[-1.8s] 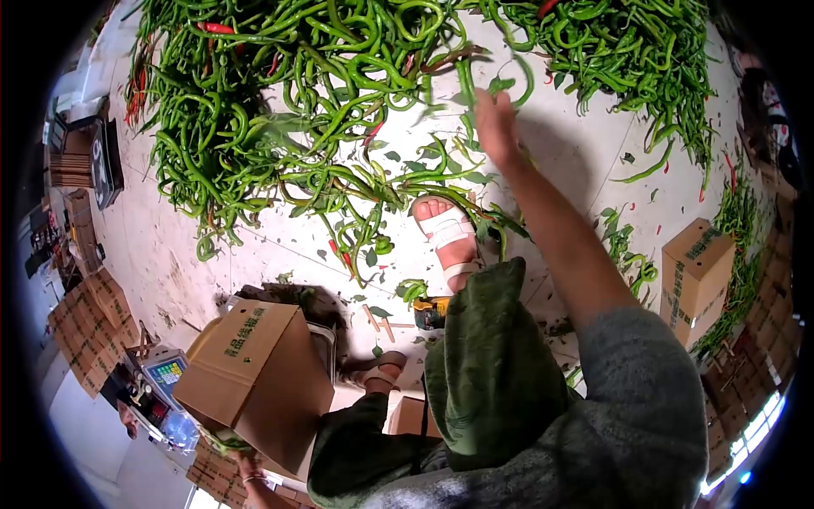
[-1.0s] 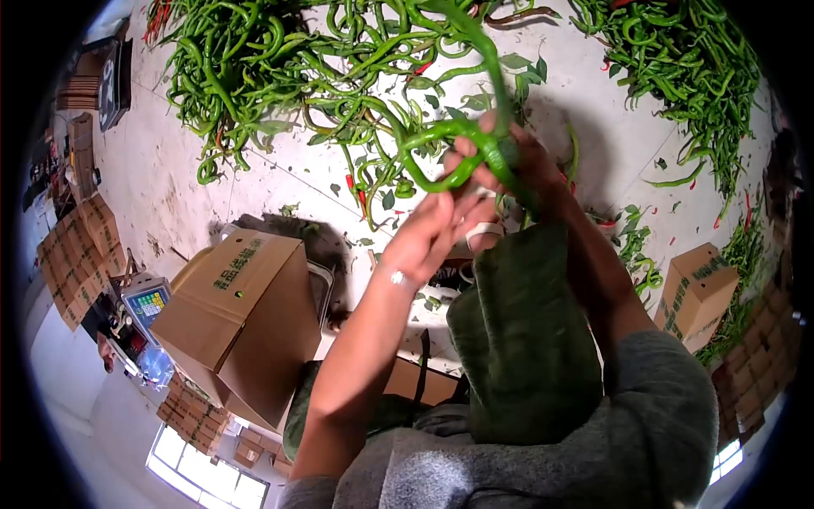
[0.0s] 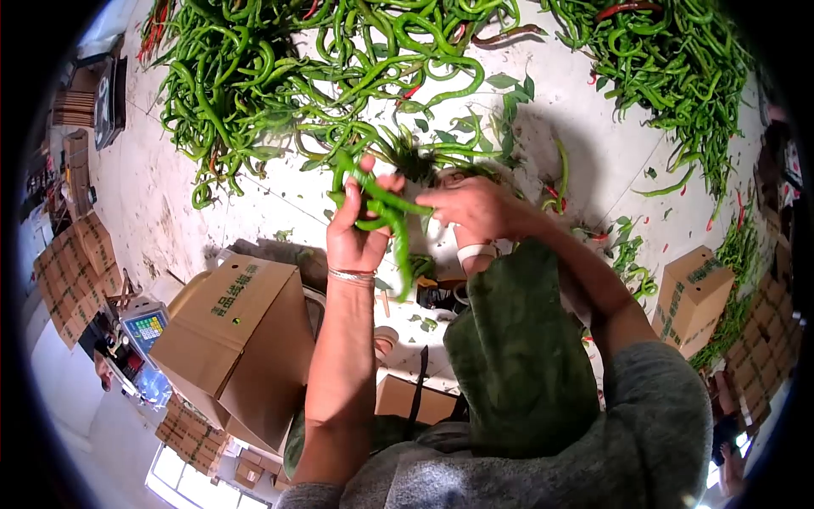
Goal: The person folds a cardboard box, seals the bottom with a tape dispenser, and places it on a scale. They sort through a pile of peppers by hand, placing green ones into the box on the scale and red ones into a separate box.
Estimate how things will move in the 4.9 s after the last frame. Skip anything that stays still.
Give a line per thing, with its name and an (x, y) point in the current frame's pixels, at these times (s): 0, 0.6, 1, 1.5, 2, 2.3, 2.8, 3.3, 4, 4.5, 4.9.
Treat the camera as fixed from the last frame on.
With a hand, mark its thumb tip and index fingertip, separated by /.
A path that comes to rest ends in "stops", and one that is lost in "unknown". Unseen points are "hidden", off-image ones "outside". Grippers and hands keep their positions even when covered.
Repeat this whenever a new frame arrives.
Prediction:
bunch of curly green peppers: (379, 206) (381, 209) (399, 206) (358, 219) (376, 213) (391, 224) (430, 218) (418, 175) (188, 420) hidden hidden
bunch of long green peppers: hidden hidden hidden hidden hidden hidden hidden hidden hidden (474, 80) (449, 95)
left hand: (347, 189)/(371, 165) (361, 188)/(370, 174) (385, 189)/(384, 165) (317, 209)/(326, 189) (333, 202)/(346, 185) (350, 207)/(363, 193) (411, 204)/(422, 181) (438, 183)/(413, 162) (194, 424)/(177, 421) (241, 396)/(235, 386) (195, 406)/(177, 391)
right hand: (447, 221)/(423, 203) (468, 105)/(471, 109) (444, 158)/(442, 151) (431, 49)/(431, 29) (493, 95)/(488, 86) (522, 158)/(505, 135) (548, 175)/(530, 143) (445, 219)/(435, 164) (506, 77)/(489, 67) (493, 98)/(487, 87) (450, 139)/(451, 127)

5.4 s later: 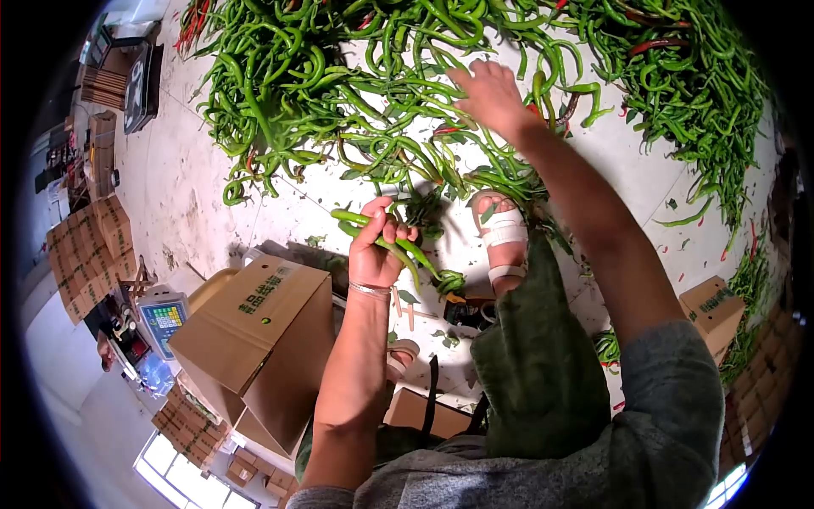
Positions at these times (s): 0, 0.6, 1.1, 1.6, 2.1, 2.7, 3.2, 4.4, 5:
bunch of long green peppers: (388, 239) (417, 239) (420, 249) (416, 257) (422, 248) (425, 226) (424, 241) (301, 407) outside
bunch of red and brownish peppers: hidden (550, 105) (550, 105) (550, 105) (550, 105) (550, 105) (552, 116) (601, 172) (657, 446)
left hand: (375, 214)/(385, 201) (423, 214)/(430, 203) (421, 222)/(426, 211) (410, 232)/(413, 221) (420, 224)/(423, 211) (392, 207)/(406, 202) (409, 229)/(408, 205) (279, 431)/(262, 400) outside
right hand: (458, 96)/(459, 77) (527, 123)/(519, 116) (523, 127)/(520, 124) (493, 135)/(490, 109) (490, 129)/(495, 102) (537, 132)/(539, 126) (566, 133)/(568, 126) (598, 210)/(587, 194) (651, 457)/(658, 409)

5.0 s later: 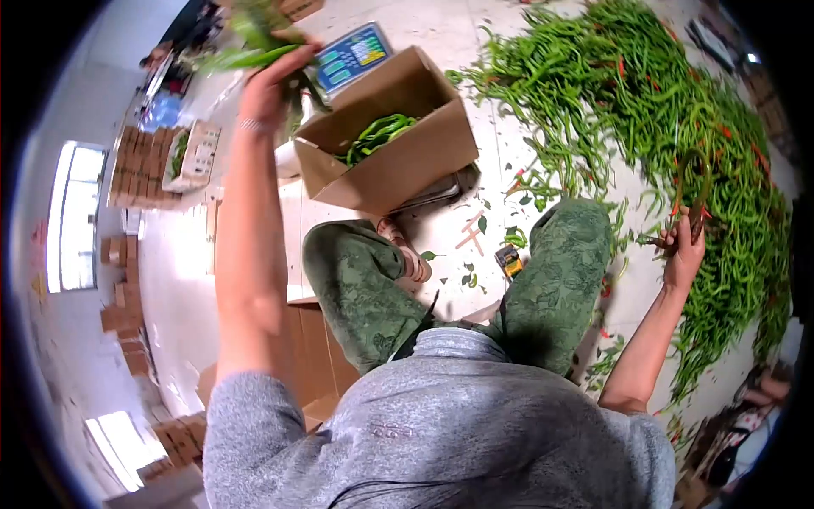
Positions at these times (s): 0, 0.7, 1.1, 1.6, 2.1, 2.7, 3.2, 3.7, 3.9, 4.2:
bunch of red and brownish peppers: (687, 204) (310, 261) (209, 336) hidden hidden hidden hidden hidden hidden hidden
small green pepper: hidden hidden hidden hidden hidden hidden (361, 123) (456, 128) (504, 98) hidden
left hand: (303, 52)/(308, 39) (303, 275)/(316, 261) (217, 342)/(219, 332) (253, 226)/(260, 224) (347, 150)/(350, 150) (331, 137)/(334, 134) (353, 128)/(359, 121) (432, 135)/(433, 117) (444, 169)/(445, 155) (475, 198)/(489, 178)
right hand: (686, 216)/(683, 207) (342, 301)/(310, 277) (362, 291)/(346, 273) (453, 104)/(455, 96) (475, 107)/(478, 99) (482, 114)/(483, 106) (496, 83)/(501, 85) (468, 142)/(461, 140) (504, 104)/(506, 104) (658, 200)/(664, 203)

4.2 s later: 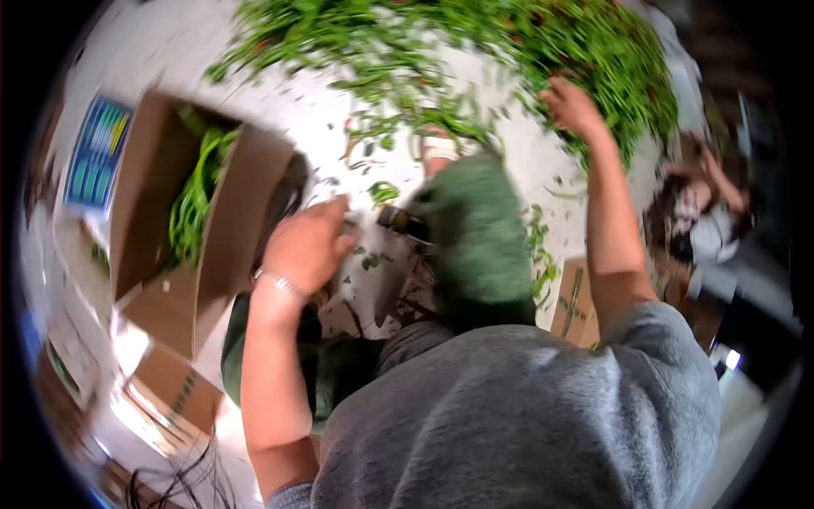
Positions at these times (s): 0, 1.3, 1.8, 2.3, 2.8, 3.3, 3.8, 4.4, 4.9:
small bunch of green peppers: hidden hidden (447, 116) (447, 94) (456, 100) (429, 107) (419, 103) (420, 102) (437, 105)
large handful of green peppers: hidden hidden hidden hidden hidden (569, 114) (560, 126) (555, 133) (523, 126)
left hand: (350, 239)/(345, 197) (433, 166)/(427, 156) (478, 101)/(473, 104) (459, 85)/(452, 82) (446, 86)/(454, 94) (413, 89)/(425, 93) (403, 87)/(414, 89) (405, 85)/(414, 87) (427, 91)/(436, 92)
right hand: (542, 92)/(546, 90) (486, 123)/(488, 115) (459, 144)/(451, 138) (501, 107)/(503, 109) (553, 128)/(555, 130) (562, 101)/(577, 131) (565, 124)/(585, 138) (559, 130)/(566, 136) (530, 133)/(530, 122)

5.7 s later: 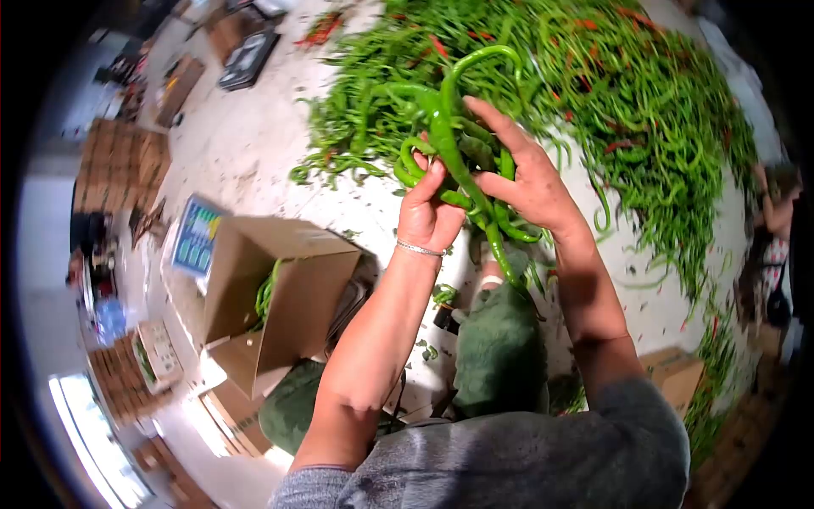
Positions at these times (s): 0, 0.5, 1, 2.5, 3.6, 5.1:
small bunch of green peppers: (426, 172) (158, 311) (202, 299) hidden hidden hidden
large handful of green peppers: (468, 146) (183, 288) (243, 324) hidden hidden hidden
left hand: (439, 166)/(440, 136) (168, 305)/(161, 292) (216, 325)/(213, 310) (342, 382)/(353, 362) (348, 382)/(356, 360) (367, 405)/(377, 390)
right hand: (486, 175)/(475, 101) (171, 316)/(158, 250) (238, 313)/(244, 303) (261, 327)/(250, 323) (260, 319)/(260, 315) (267, 347)/(280, 330)

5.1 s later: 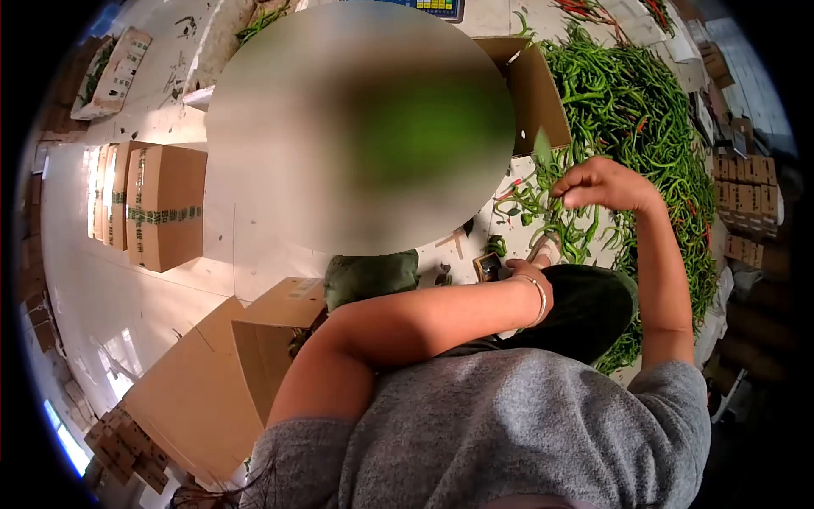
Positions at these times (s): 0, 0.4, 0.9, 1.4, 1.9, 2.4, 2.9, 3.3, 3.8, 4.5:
curled light green pepper: (410, 143) (410, 143) (410, 143) (410, 143) (410, 143) (444, 131) (444, 91) (454, 109) (464, 115) hidden
left hand: (519, 312)/(523, 302) (518, 308)/(527, 289) (534, 296)/(536, 281) (531, 297)/(536, 280) (528, 298)/(533, 279) (517, 299)/(528, 283) (528, 290)/(532, 277) (527, 295)/(530, 280) (534, 290)/(535, 278) (526, 261)/(533, 253)
right hand: (566, 204)/(561, 196) (436, 141)/(439, 127) (418, 119)/(403, 114) (446, 133)/(417, 108) (466, 139)/(433, 123) (478, 157)/(467, 158) (477, 99)/(470, 104) (486, 104)/(487, 88) (506, 97)/(501, 82) (633, 262)/(642, 242)

